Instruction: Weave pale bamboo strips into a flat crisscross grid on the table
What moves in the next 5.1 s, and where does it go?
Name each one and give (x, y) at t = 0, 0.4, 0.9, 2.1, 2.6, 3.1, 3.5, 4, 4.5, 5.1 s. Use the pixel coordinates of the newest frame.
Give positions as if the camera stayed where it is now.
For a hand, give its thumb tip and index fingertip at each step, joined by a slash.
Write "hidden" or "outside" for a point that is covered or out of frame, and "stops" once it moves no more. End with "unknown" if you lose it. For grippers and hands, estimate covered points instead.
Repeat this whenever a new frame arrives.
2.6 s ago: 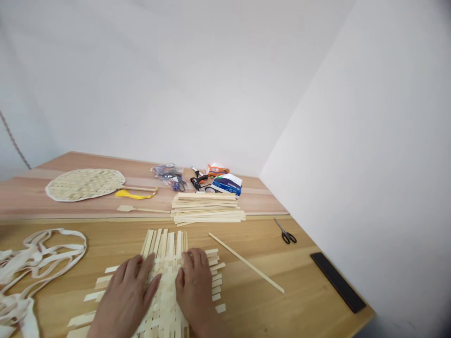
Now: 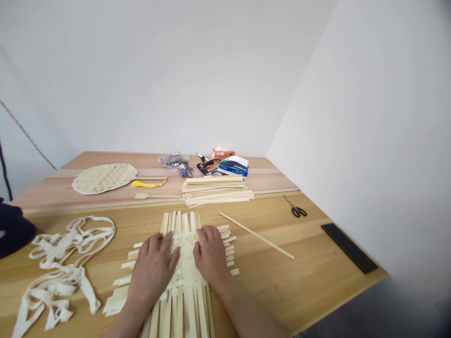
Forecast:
right hand: (198, 243)/(194, 232) (198, 243)/(194, 233) (199, 242)/(193, 232) (260, 244)/(261, 235) (307, 224)/(293, 221) (302, 231)/(293, 227) (293, 229)/(290, 227) (288, 229)/(286, 225) (272, 229)/(271, 226) (251, 233)/(249, 232)

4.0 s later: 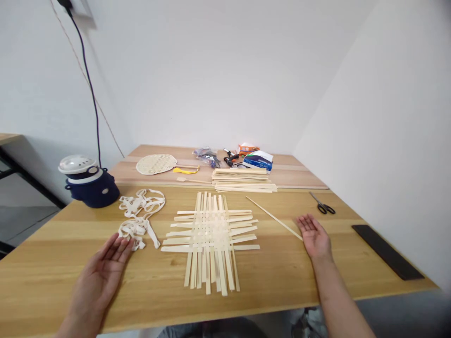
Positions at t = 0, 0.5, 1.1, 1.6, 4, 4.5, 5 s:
right hand: (311, 220)/(309, 216) (294, 216)/(293, 215) (273, 218)/(270, 218) (275, 218)/(274, 221) unknown

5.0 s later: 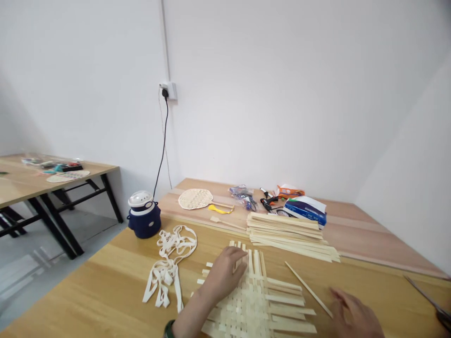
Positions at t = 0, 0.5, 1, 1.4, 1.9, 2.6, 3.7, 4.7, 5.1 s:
round woven bamboo fan with yellow tassel: (197, 199) (197, 199) (196, 195) (224, 219) (305, 231) (316, 232) (305, 226) (371, 228) (331, 226)
left hand: (246, 264)/(251, 255) (237, 283)/(247, 265) (241, 283)/(247, 265) (244, 263)/(238, 235) (302, 251)/(291, 229) (314, 257)/(311, 254) (297, 242)/(293, 233) (318, 291)/(316, 283) (314, 281)/(312, 283)

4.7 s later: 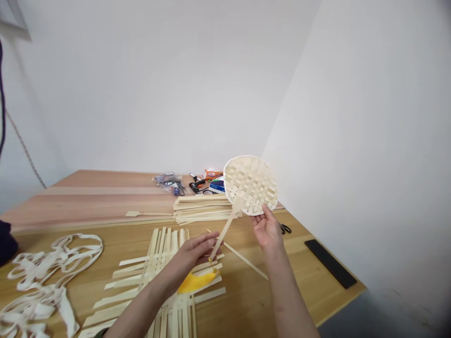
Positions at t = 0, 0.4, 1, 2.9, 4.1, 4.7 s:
round woven bamboo fan with yellow tassel: (249, 188) (231, 192) (187, 180) (100, 188) stops
tangled white fabric ribbon: (48, 280) (48, 280) (48, 280) (48, 280) (124, 242) (128, 265)
left hand: (216, 237)/(220, 234) (214, 232)/(216, 234) (175, 219)/(176, 219) (152, 204)/(154, 202) (108, 230)/(104, 239) (94, 242)/(95, 228)
right hand: (261, 205)/(263, 202) (245, 207)/(240, 208) (196, 259)/(194, 260) unknown

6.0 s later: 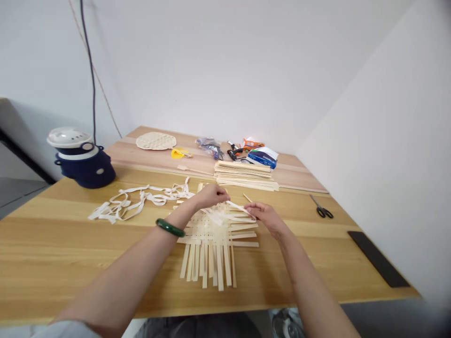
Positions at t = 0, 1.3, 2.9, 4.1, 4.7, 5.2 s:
tangled white fabric ribbon: (151, 199) (147, 198) (122, 203) (92, 213) stops
left hand: (233, 200)/(229, 204) (238, 188)/(242, 184) (111, 203)/(123, 200) unknown
right hand: (245, 208)/(244, 209) (256, 194)/(255, 199) (284, 220)/(279, 216) unknown

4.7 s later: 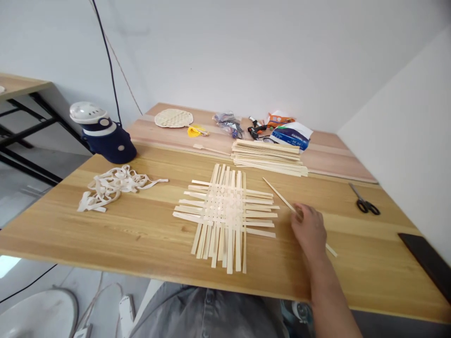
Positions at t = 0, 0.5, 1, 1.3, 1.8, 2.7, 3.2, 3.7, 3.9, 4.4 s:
single pale bamboo strip: (296, 213) (296, 213) (301, 219) (296, 219) (295, 220) (255, 213) (255, 213) (255, 213) (254, 214) (276, 199)
right hand: (296, 212)/(295, 206) (302, 220)/(299, 218) (303, 219)/(301, 220) (301, 218)/(300, 220) (301, 220)/(299, 225) (254, 221)/(247, 212) (253, 222)/(246, 214) (255, 221)/(247, 213) (255, 220)/(247, 212) (279, 207)/(276, 200)

